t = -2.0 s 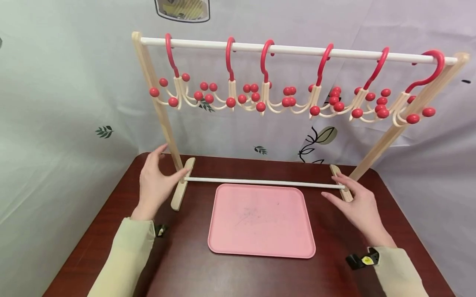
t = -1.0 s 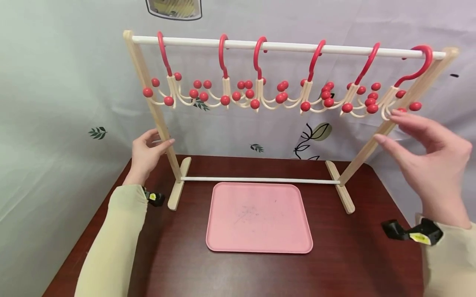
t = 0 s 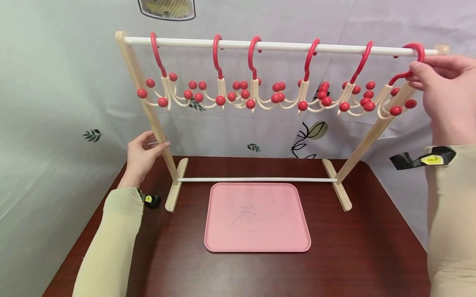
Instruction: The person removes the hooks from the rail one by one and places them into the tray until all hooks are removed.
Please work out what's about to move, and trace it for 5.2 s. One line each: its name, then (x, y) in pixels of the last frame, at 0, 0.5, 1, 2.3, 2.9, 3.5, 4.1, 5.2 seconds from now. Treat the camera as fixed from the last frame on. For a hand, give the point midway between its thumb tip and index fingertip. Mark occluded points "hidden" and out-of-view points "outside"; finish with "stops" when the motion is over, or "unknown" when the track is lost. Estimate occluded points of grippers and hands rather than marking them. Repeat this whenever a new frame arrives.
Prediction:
red and cream multi-prong hook: (387, 90) (393, 81) hidden (361, 132) (302, 176) (254, 195) (231, 193) (229, 195)
right hand: (424, 53) (437, 44) unknown

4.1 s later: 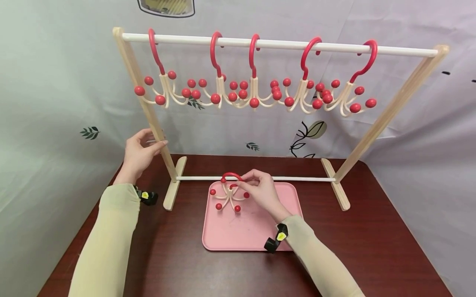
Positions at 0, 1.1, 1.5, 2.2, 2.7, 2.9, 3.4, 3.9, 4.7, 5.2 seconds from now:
red and cream multi-prong hook: (349, 86) (349, 86) (349, 86) (349, 86) (349, 86) (351, 86) (352, 85) (374, 77) (356, 116) (317, 155)
right hand: (235, 183) (251, 182) (283, 168) (355, 112) (371, 68) (367, 62) (369, 60) (405, 44) (382, 93) (329, 141)

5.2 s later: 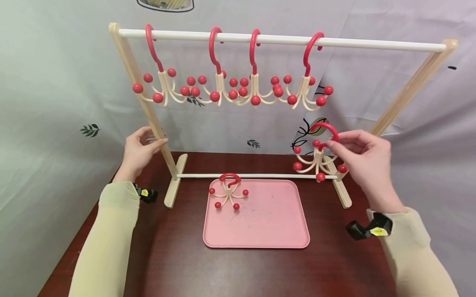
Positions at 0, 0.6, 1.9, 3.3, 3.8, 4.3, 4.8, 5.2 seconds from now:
red and cream multi-prong hook: (319, 154) (282, 180) (257, 193) stops
red and cream multi-prong hook: (305, 80) (305, 80) (305, 80) (305, 80) (305, 80) (306, 79) (312, 80) (323, 80)
right hand: (332, 139) (288, 169) (261, 186) (328, 100) (315, 68) (306, 65) (312, 62) (333, 56)

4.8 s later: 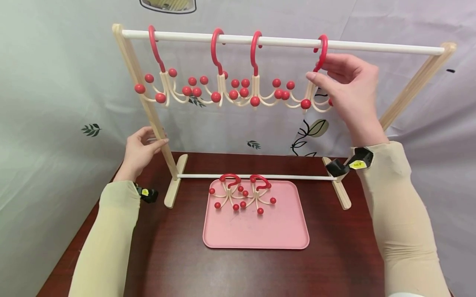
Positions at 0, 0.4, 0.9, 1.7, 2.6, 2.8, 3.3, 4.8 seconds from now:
red and cream multi-prong hook: (313, 82) (324, 82) (331, 83) (338, 79) (343, 88) (333, 103) (313, 145) (285, 198)
right hand: (313, 63) (334, 58) (348, 56) (361, 49) (370, 60) (357, 80) (328, 132) (289, 188)

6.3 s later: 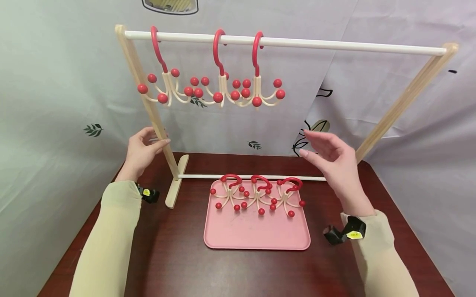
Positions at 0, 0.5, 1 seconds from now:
right hand: (304, 141) (278, 83) (251, 62)

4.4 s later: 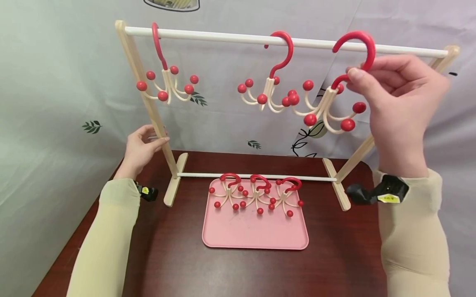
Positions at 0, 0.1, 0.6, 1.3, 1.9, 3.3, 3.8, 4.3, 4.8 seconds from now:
red and cream multi-prong hook: hidden (324, 103) (289, 140) (245, 196) (231, 221) (227, 224) stops

